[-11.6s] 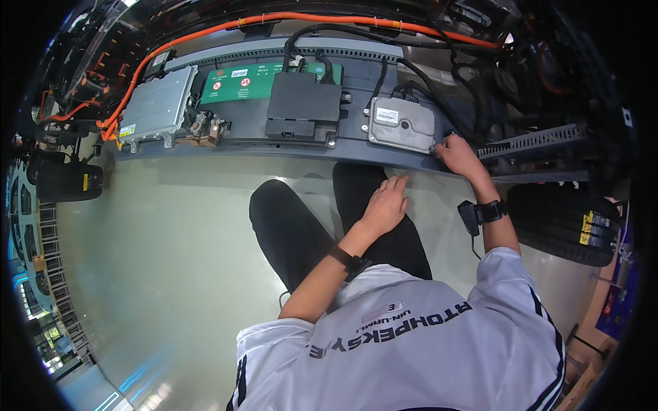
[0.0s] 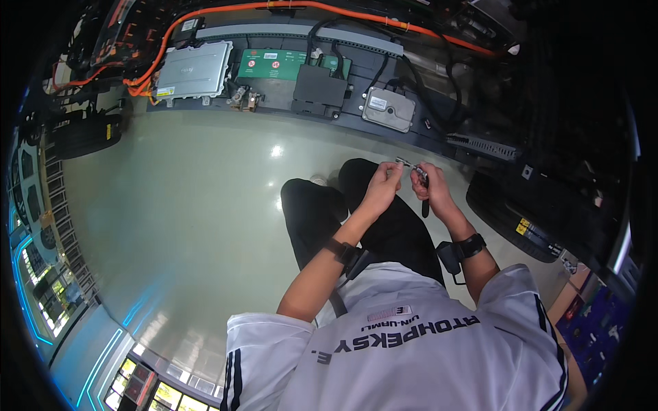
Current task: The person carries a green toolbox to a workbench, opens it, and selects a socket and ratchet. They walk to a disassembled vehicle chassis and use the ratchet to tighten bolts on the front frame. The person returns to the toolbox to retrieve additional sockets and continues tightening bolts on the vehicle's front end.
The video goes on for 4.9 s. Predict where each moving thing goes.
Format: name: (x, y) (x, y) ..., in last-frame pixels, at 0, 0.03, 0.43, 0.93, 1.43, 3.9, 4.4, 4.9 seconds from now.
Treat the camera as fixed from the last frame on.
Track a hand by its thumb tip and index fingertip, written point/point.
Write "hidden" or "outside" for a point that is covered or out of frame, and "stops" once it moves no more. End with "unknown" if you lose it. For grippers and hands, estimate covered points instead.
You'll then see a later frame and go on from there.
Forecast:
ratchet wrench with black handle: (424, 186) (424, 179) (426, 143) (422, 126) (424, 126) (404, 166) (411, 176) (416, 173)
small metal socket: (402, 161) (404, 155) (413, 132) (411, 128) hidden (403, 144) (391, 172) hidden
left hand: (400, 167)/(397, 169) (400, 163)/(394, 163) (380, 136)/(379, 122) (379, 134)/(379, 125) (411, 133)/(408, 128) (403, 150)/(404, 144) (389, 177)/(382, 173) (377, 158)/(368, 163)
right hand: (424, 158)/(419, 180) (425, 152)/(421, 172) (422, 124)/(421, 139) (418, 117)/(424, 130) (415, 118)/(414, 130) (414, 147)/(407, 155) (398, 174)/(396, 182) (405, 172)/(403, 158)

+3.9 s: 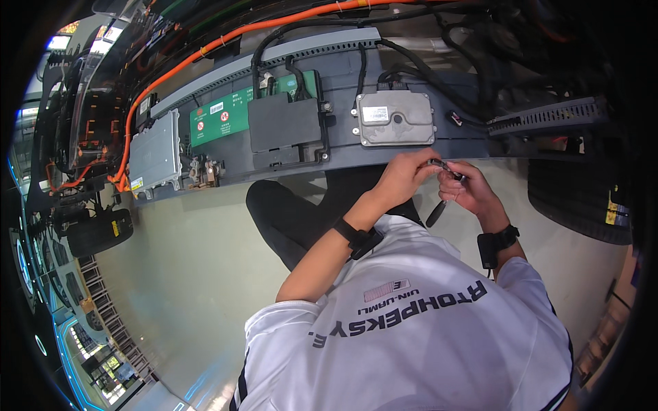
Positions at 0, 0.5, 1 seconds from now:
ratchet wrench with black handle: (446, 195) (465, 213) (471, 206)
small metal socket: (435, 162) (431, 217) hidden
left hand: (438, 172)/(436, 162) (430, 228)/(415, 224) (398, 203)/(389, 216)
right hand: (451, 161)/(446, 177) (443, 219)/(443, 230) (453, 211)/(444, 187)

